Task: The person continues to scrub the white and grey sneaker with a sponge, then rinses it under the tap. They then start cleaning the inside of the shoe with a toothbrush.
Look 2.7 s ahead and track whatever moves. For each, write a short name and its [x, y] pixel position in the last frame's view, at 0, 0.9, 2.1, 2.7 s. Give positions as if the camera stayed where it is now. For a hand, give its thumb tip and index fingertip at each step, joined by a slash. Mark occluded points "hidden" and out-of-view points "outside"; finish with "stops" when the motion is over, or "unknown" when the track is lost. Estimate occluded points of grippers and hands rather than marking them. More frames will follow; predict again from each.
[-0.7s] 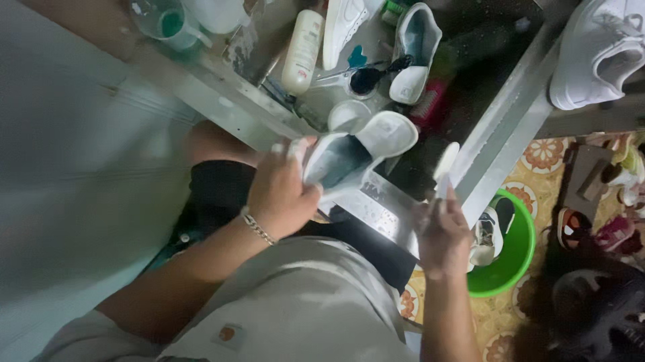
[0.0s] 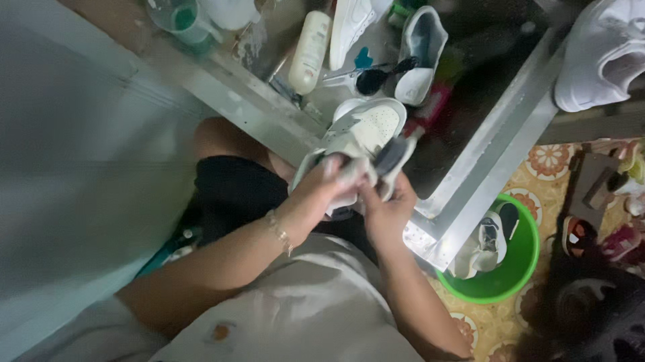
white and grey sneaker: [351, 151] [363, 160] [368, 157] [365, 161]
white scrubbing brush: [393, 168] [384, 171] [387, 144] [404, 140]
left hand: [364, 161]/[360, 160] [327, 150]/[356, 148] [336, 137]/[363, 132] [339, 182]/[370, 143]
right hand: [358, 183]/[373, 171] [384, 181]/[394, 180] [389, 148]/[395, 152] [408, 143]/[411, 145]

